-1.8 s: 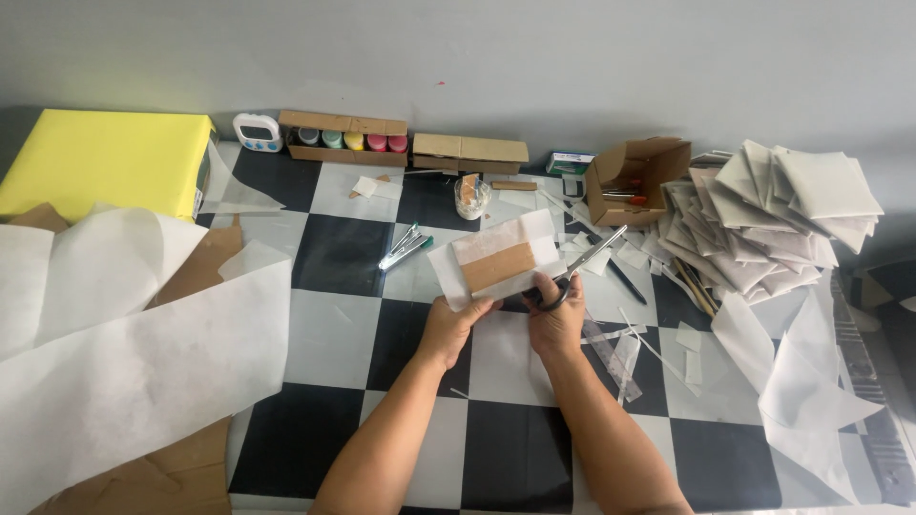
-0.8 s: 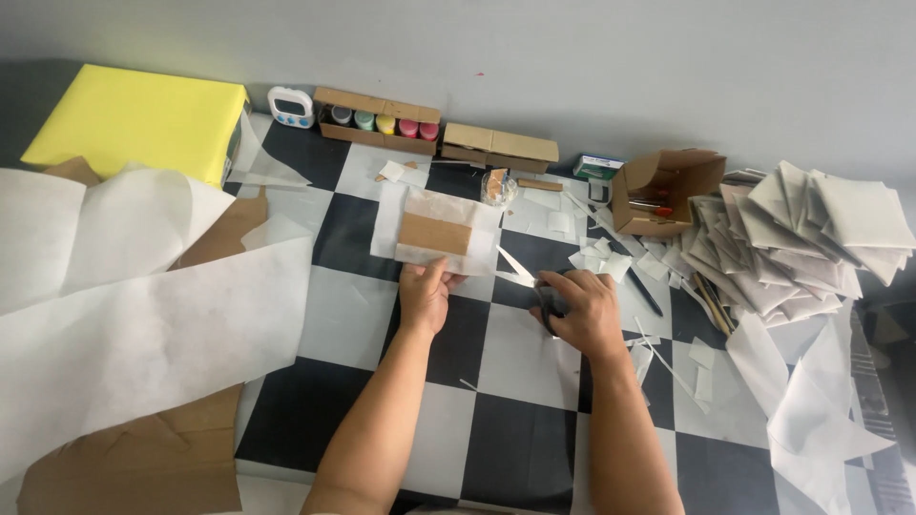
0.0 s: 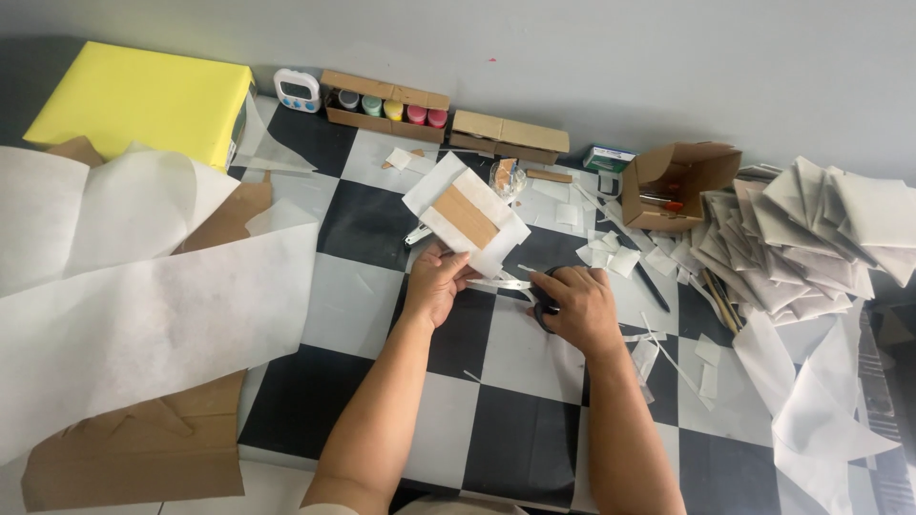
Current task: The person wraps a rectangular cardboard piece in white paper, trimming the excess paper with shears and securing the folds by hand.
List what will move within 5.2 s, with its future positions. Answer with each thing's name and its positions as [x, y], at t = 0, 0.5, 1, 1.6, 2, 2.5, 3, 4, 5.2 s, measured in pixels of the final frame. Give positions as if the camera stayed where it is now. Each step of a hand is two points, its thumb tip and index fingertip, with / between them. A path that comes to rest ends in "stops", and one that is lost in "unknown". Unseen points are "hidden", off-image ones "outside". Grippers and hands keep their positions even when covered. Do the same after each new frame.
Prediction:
cardboard piece wrapped in white paper: [465, 216] [445, 215] [449, 216] [449, 215] [449, 214] [448, 215] [417, 220] [428, 234] [448, 223]
black-handled shears: [524, 286] [522, 282] [520, 285] [519, 287] [518, 287] [518, 288] [517, 279] [501, 279] [547, 260]
left hand: [472, 250]/[462, 238] [463, 245]/[449, 239] [469, 250]/[448, 239] [465, 247]/[445, 234] [464, 249]/[444, 234] [465, 247]/[446, 234] [447, 237]/[451, 245] [465, 249]/[473, 242] [475, 252]/[482, 253]
right hand: [539, 305]/[532, 277] [546, 297]/[532, 273] [543, 297]/[527, 272] [537, 297]/[527, 281] [533, 297]/[525, 283] [532, 307]/[528, 288] [521, 306]/[528, 277] [489, 311]/[507, 283] [524, 287]/[551, 256]

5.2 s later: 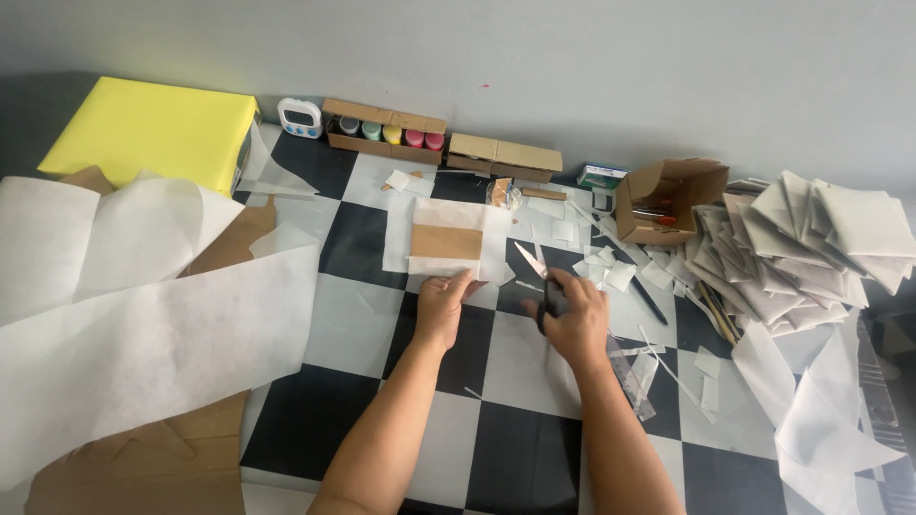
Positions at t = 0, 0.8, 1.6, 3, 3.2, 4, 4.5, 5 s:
cardboard piece wrapped in white paper: [447, 242] [442, 237] [429, 235] [458, 242] stops
black-handled shears: [544, 276] [551, 274] [535, 295] [555, 274] stops
left hand: [474, 270]/[481, 270] [453, 259]/[445, 253] [435, 254]/[430, 237] [461, 260]/[457, 249] [463, 261]/[459, 249] [468, 260]/[465, 255] stops
right hand: [522, 303]/[548, 271] [559, 302]/[569, 263] [522, 330]/[535, 297] [554, 299]/[571, 264] [552, 298]/[571, 263] [553, 298]/[573, 264] [565, 295]/[562, 268] [565, 293]/[562, 269]

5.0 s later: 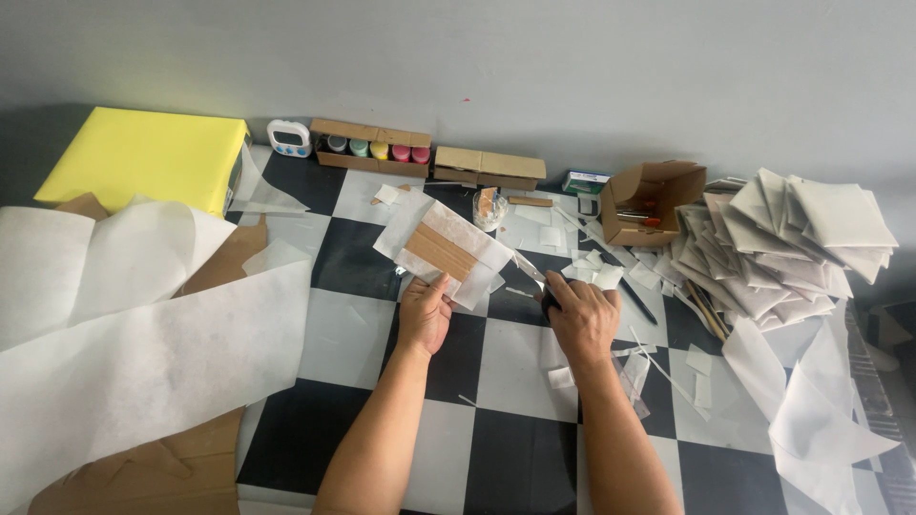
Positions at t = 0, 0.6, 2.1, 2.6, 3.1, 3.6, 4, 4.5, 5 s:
cardboard piece wrapped in white paper: [442, 250] [444, 252] [479, 270] [482, 276] [482, 275] [482, 273] [483, 272] [483, 270] [492, 312]
black-handled shears: [540, 279] [540, 279] [525, 290] [530, 289] [530, 288] [528, 288] [531, 289] [572, 278] [565, 295]
left hand: [451, 263]/[447, 266] [452, 267]/[448, 270] [488, 288]/[484, 288] [492, 291]/[489, 295] [495, 290]/[494, 296] [495, 290]/[493, 302] [493, 292]/[494, 296] [482, 295]/[462, 266] [468, 319]/[454, 261]
right hand: [554, 297]/[549, 274] [556, 295]/[549, 276] [508, 312]/[540, 292] [513, 307]/[543, 292] [514, 304]/[541, 291] [510, 307]/[536, 293] [512, 307]/[538, 295] [568, 303]/[587, 265] [586, 291]/[592, 290]

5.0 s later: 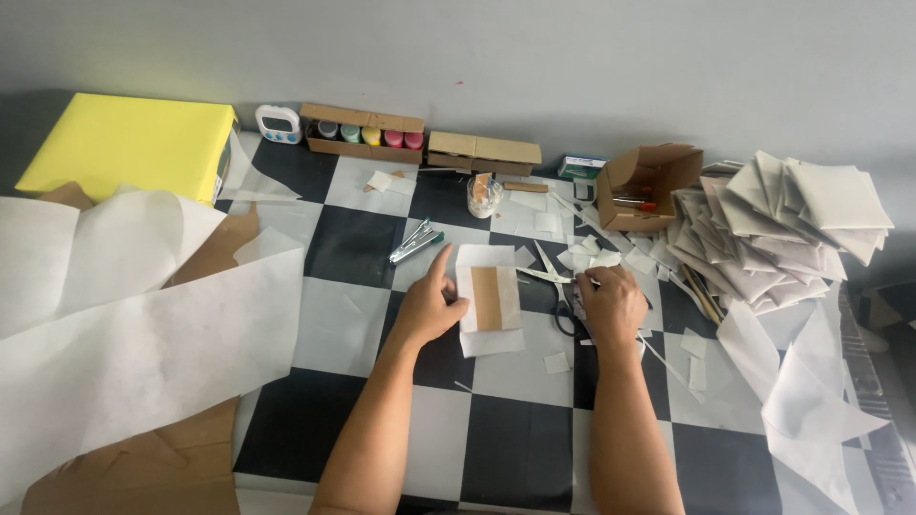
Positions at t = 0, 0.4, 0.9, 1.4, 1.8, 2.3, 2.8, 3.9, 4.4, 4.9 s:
cardboard piece wrapped in white paper: [488, 299] [494, 290] [490, 294] [486, 303] [471, 312] stops
small plastic cup of white glue: [484, 197] [484, 197] [484, 197] [484, 197] [484, 197] [483, 196] [460, 252] [467, 274] [467, 278] [453, 271]
small cardboard glue spreader: [481, 187] [481, 187] [481, 187] [481, 187] [481, 187] [479, 188] [457, 247] [468, 265] [471, 274] [470, 273]
left hand: [464, 305]/[449, 247] [466, 288]/[463, 273] [494, 330]/[479, 284] [497, 332]/[491, 288] [467, 281]/[470, 272] [465, 275]/[443, 246] [466, 288]/[437, 236] [468, 289]/[460, 249] [464, 293]/[464, 255] [462, 286]/[453, 250]
right hand: [582, 276]/[588, 275] [500, 308]/[505, 304] [517, 293]/[525, 280] [524, 295]/[528, 288] [533, 284]/[533, 273] [460, 217]/[492, 158] [484, 256]/[490, 228] [484, 263]/[486, 240] [481, 273]/[482, 272] [481, 278]/[484, 279]

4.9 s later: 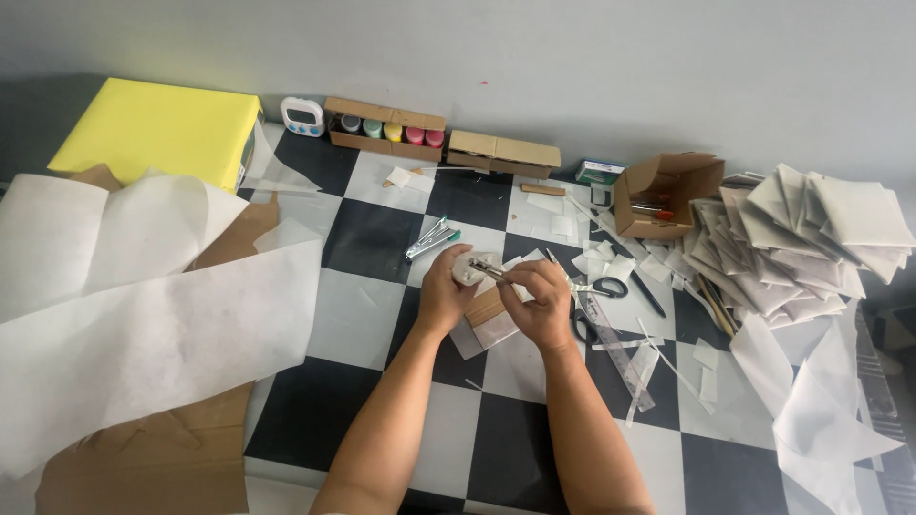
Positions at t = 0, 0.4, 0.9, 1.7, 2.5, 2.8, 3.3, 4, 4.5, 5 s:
cardboard piece wrapped in white paper: [487, 308] [487, 308] [487, 308] [487, 308] [487, 308] [487, 308] [487, 308] [518, 282] [488, 327] [492, 355]
small plastic cup of white glue: [469, 269] [475, 276] [470, 273] [463, 271] [461, 239] [494, 203] [490, 216] stops
small cardboard glue spreader: [490, 270] [488, 283] [469, 285] [466, 275] [555, 255] [577, 262] [580, 258] [579, 241] [547, 260] [522, 288]
left hand: [478, 284]/[471, 248] [480, 283]/[475, 250] [474, 282]/[468, 249] [474, 272]/[456, 245] [474, 258]/[450, 228] [506, 228]/[471, 197] [491, 240]/[485, 232] [507, 277]/[506, 258] [504, 312]/[498, 290] [496, 328]/[490, 295]
right hand: [499, 276]/[503, 278] [494, 282]/[497, 283] [474, 289]/[479, 294] [473, 283]/[476, 285] [568, 263]/[569, 271] [589, 270]/[592, 280] [586, 266]/[601, 264] [584, 251]/[594, 240] [554, 271]/[556, 246] [525, 286]/[516, 279]

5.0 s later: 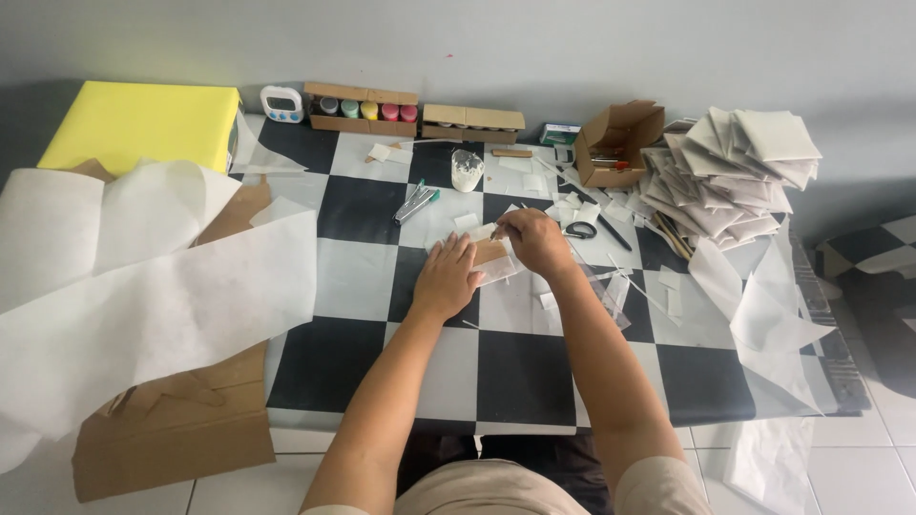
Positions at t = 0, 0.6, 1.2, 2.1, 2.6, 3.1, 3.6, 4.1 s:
small cardboard glue spreader: [502, 232] [500, 242] [505, 240] [513, 233] [501, 256] [508, 246] [497, 261] [494, 254]
right hand: [505, 228]/[496, 223] [506, 238]/[497, 234] [512, 235]/[511, 226] [525, 237]/[517, 225] [518, 259]/[508, 259] [526, 246]/[515, 243] [508, 275]/[506, 281] [506, 258]/[499, 257]

